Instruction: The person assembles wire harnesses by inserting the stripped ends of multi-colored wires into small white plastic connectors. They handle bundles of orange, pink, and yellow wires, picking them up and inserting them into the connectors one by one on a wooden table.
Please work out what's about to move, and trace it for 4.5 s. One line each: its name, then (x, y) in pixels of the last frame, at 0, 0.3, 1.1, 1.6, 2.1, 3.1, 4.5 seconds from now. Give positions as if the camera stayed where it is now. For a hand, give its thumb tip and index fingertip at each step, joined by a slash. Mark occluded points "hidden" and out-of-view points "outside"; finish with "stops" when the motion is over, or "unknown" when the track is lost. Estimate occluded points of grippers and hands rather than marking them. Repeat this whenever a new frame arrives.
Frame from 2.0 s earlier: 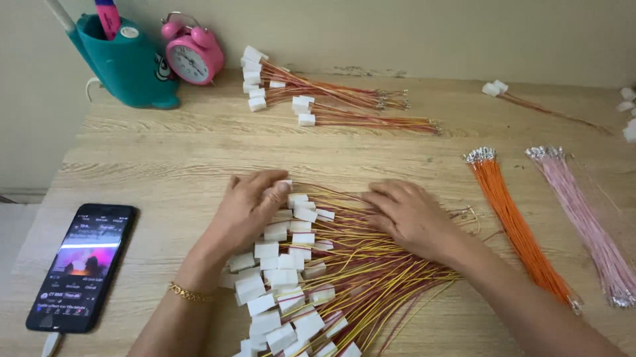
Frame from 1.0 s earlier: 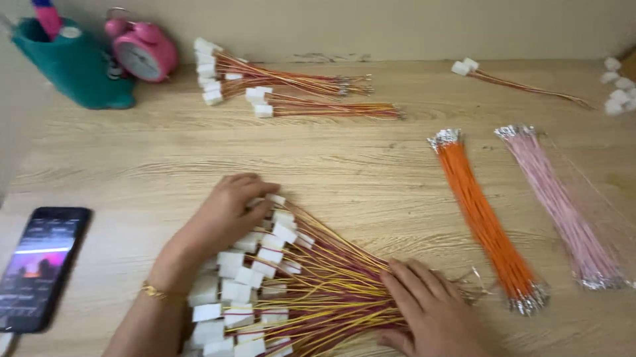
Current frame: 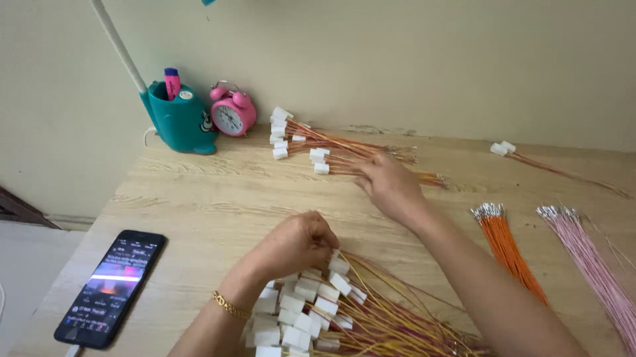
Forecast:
small bundle of wire harnesses: (373, 171) (376, 174) (345, 176) (321, 169) stops
white connector with red and yellow wires: (334, 253) (328, 240) (336, 243) (334, 243) (325, 220) (323, 204) (320, 211)
left hand: (331, 256)/(335, 249) (335, 230)/(330, 230) (335, 243)/(335, 233) (325, 234)/(330, 230) (322, 222)/(331, 212) (313, 203)/(322, 190) (312, 209)/(320, 200)
right hand: (355, 181)/(360, 177) (338, 180)/(342, 164) (308, 170)/(311, 166) (287, 161)/(289, 153) (357, 239)/(348, 239) (450, 284)/(435, 289) (519, 234)/(526, 245)

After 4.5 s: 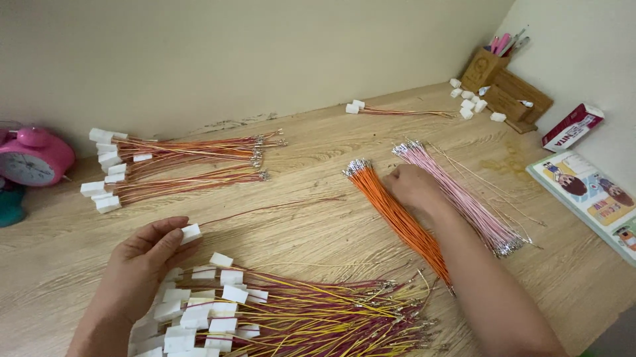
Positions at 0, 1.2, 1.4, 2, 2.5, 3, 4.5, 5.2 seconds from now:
white connector with red and yellow wires: (190, 233) (188, 207) (189, 208) (193, 209) (191, 209) (193, 213) (192, 214) (199, 217)
single orange wire: (396, 196) (260, 191) (258, 193) (258, 196) (257, 196) (259, 197) (250, 198) (256, 200)
left hand: (178, 235)/(185, 221) (176, 209)/(186, 196) (176, 210)/(186, 196) (184, 212)/(192, 199) (179, 211)/(190, 198) (182, 213)/(193, 201) (182, 215)/(192, 202) (190, 216)/(196, 207)
right hand: (382, 177)/(391, 184) (229, 201)/(226, 202) (226, 204)/(222, 200) (216, 206)/(214, 205) (213, 209)/(213, 206) (214, 208)/(211, 209) (211, 212)/(208, 215) (203, 218)/(204, 218)

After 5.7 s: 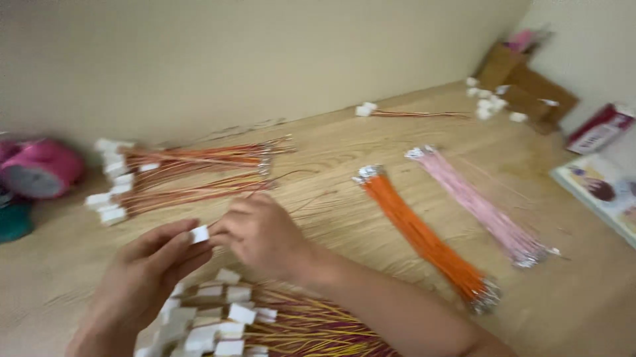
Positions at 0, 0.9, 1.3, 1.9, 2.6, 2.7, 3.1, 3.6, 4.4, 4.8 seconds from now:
white connector with red and yellow wires: (200, 234) (187, 233) (190, 234) (193, 234) (190, 229) (190, 229) (192, 230) stops
single orange wire: (273, 216) (259, 217) (263, 216) (268, 215) hidden hidden hidden hidden hidden hidden
single pale pink wire: hidden (510, 193) (508, 194) (504, 167) (275, 219) (277, 219) (274, 218) (270, 220) stops
single pale pink wire: hidden hidden hidden (492, 186) (353, 222) stops
left hand: (188, 236)/(196, 225) (174, 237)/(187, 227) (176, 240)/(188, 227) (180, 238)/(194, 226) (178, 230)/(190, 217) stops
right hand: (209, 239)/(212, 235) (455, 160)/(463, 166) (460, 159)/(464, 164) (473, 119)/(472, 115) (219, 232)/(225, 231) (222, 228)/(226, 228) (222, 224)/(227, 227) (218, 230)/(222, 234) (218, 231)/(220, 232) (215, 233)/(216, 235)

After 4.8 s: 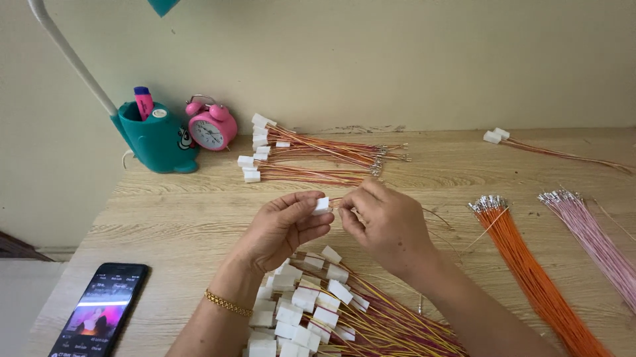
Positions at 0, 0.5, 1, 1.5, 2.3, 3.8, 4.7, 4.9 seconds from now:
white connector with red and yellow wires: (322, 205) (322, 204) (322, 204) (325, 207) (325, 207) (303, 193) (252, 197) (252, 191)
single pale pink wire: (393, 216) (393, 214) (392, 214) (391, 215) (389, 214) (359, 197) (321, 192) (323, 196)
single pale pink wire: (472, 243) (472, 243) (472, 243) (472, 243) (472, 243) (472, 243) (449, 247) (453, 245)
left hand: (313, 201)/(322, 196) (315, 201)/(322, 195) (316, 202)/(323, 195) (317, 204)/(325, 196) (319, 204)/(324, 197) (294, 194)/(298, 182) (251, 198)/(251, 187) (263, 192)/(258, 177)
right hand: (344, 210)/(346, 212) (344, 206)/(349, 208) (343, 210)/(348, 212) (343, 210)/(347, 212) (339, 211)/(345, 215) (336, 209)/(335, 187) (404, 266)/(405, 264) (401, 286)/(403, 273)

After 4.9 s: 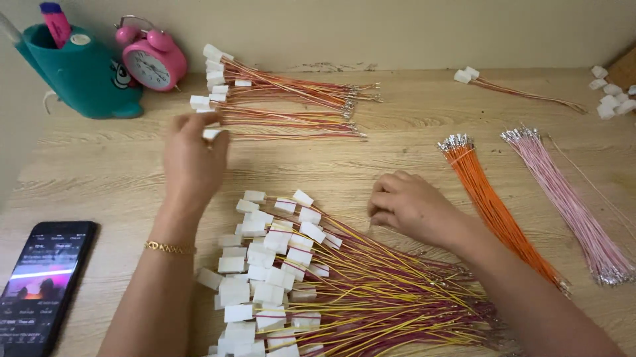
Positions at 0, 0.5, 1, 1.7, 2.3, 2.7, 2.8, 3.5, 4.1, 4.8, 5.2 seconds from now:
white connector with red and yellow wires: (302, 197) (304, 196) (306, 199) (290, 159) (289, 131) (289, 132) (289, 133) (290, 136) stops
single pale pink wire: (422, 181) (430, 187) (521, 118) (401, 194) (401, 147) (374, 141) (375, 141) (374, 145) (375, 151) (371, 154) (370, 157)
left hand: (224, 136)/(216, 118) (307, 200)/(311, 184) (296, 204)/(307, 195) (295, 173)/(299, 150) (283, 133)/(287, 119) (279, 133)/(285, 119) (278, 133)/(286, 119) (279, 137)/(288, 123) (278, 138)/(289, 127) (280, 136)/(289, 124) (283, 137)/(291, 125)
right hand: (373, 224)/(374, 212) (378, 217)/(383, 210) (448, 82)/(454, 86) (328, 176)/(325, 181) (326, 138)/(320, 136) (316, 132)/(310, 129) (320, 133)/(312, 129) (319, 133)/(317, 134) (320, 134)/(320, 137) (317, 137)/(319, 141) (316, 138)/(318, 141)

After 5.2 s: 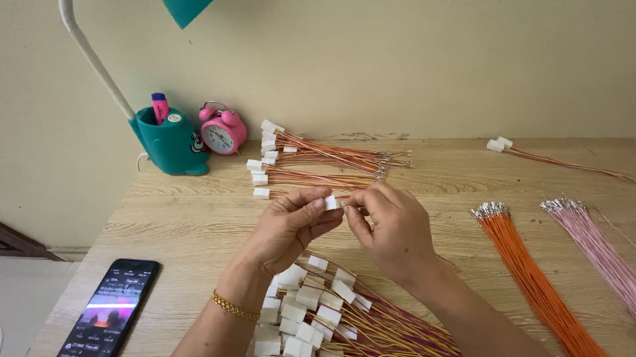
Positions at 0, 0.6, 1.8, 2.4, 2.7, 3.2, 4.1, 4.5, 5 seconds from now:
white connector with red and yellow wires: (331, 202) (326, 205) (328, 214) (328, 216) (330, 216) stops
single orange wire: hidden hidden hidden (562, 294) (614, 291) (500, 245) (427, 228) (427, 229) (419, 234)
left hand: (322, 202)/(329, 191) (321, 209)/(326, 200) (318, 214)/(325, 208) (319, 215)/(326, 209) (320, 217)/(327, 209) (329, 212)/(335, 200) stops
right hand: (350, 206)/(351, 209) (345, 208)/(348, 208) (527, 233)/(533, 245) (518, 234)/(529, 251) (566, 217)/(565, 222) (429, 210)/(425, 204) (366, 218)/(365, 216) (363, 216)/(363, 216) (355, 219)/(357, 221)

